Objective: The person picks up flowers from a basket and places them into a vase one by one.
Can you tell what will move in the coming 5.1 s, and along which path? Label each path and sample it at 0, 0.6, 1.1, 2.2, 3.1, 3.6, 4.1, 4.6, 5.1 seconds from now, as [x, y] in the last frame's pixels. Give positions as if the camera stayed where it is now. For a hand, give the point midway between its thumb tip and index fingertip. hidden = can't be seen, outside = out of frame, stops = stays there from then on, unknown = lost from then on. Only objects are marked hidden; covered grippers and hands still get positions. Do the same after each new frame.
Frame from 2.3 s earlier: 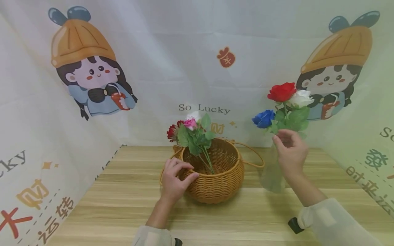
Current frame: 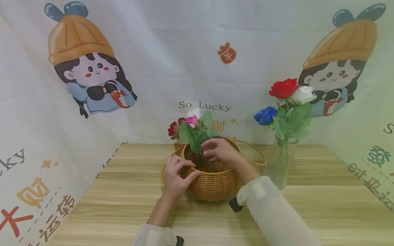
dark red gerbera daisy: [175, 128] [175, 128] [174, 129] [180, 120] [207, 92] [230, 72] [262, 54] [280, 45] [308, 38]
right hand: [198, 148] [197, 153] [196, 156] [199, 151] [208, 135] [224, 121] [246, 109] [266, 102] [287, 94]

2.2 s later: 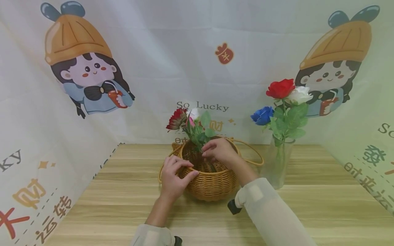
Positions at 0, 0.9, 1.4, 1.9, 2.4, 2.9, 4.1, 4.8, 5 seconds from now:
dark red gerbera daisy: [177, 120] [205, 92] [228, 73] [259, 55] [276, 46] [304, 39] [309, 40] [294, 64] [295, 67]
right hand: [197, 151] [206, 135] [222, 121] [244, 109] [263, 102] [283, 94] [288, 95] [281, 113] [281, 116]

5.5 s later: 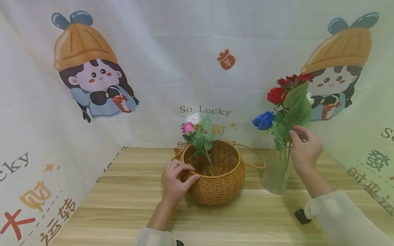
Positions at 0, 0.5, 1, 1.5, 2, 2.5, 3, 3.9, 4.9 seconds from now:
dark red gerbera daisy: [294, 83] [279, 119] stops
right hand: [281, 128] [281, 129] [275, 135] [258, 142] [235, 144] [218, 142] [209, 140] [200, 150] [201, 155]

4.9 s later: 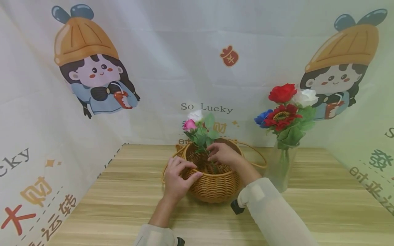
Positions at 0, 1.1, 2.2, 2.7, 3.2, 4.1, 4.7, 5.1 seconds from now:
pink rose: [190, 125] [192, 122] [199, 106] [214, 96] [241, 79] [299, 66] [356, 48] [375, 46]
right hand: [202, 153] [203, 152] [206, 143] [212, 138] [229, 127] [266, 122] [298, 111] [310, 107]

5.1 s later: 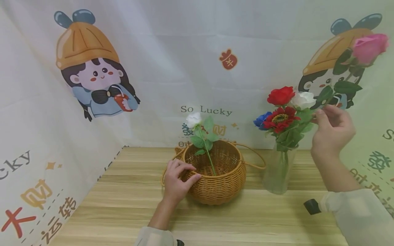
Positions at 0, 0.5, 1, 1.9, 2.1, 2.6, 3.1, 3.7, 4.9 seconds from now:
pink rose: [369, 49] [351, 58] [337, 75] [320, 106] [320, 106] [316, 115] stops
right hand: [308, 109] [302, 114] [295, 125] [285, 139] [281, 144] [267, 147] [251, 148] [233, 144] [205, 142]

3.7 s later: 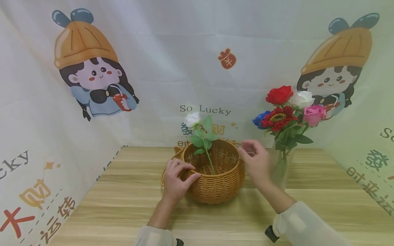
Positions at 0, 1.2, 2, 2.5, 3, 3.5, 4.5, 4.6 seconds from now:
white rose: [193, 120] [193, 120] [193, 120] [192, 120] [193, 119] [196, 112] [188, 111] [188, 110]
right hand: [232, 144] [204, 142] [201, 152] [202, 154] [202, 151] [205, 149] stops

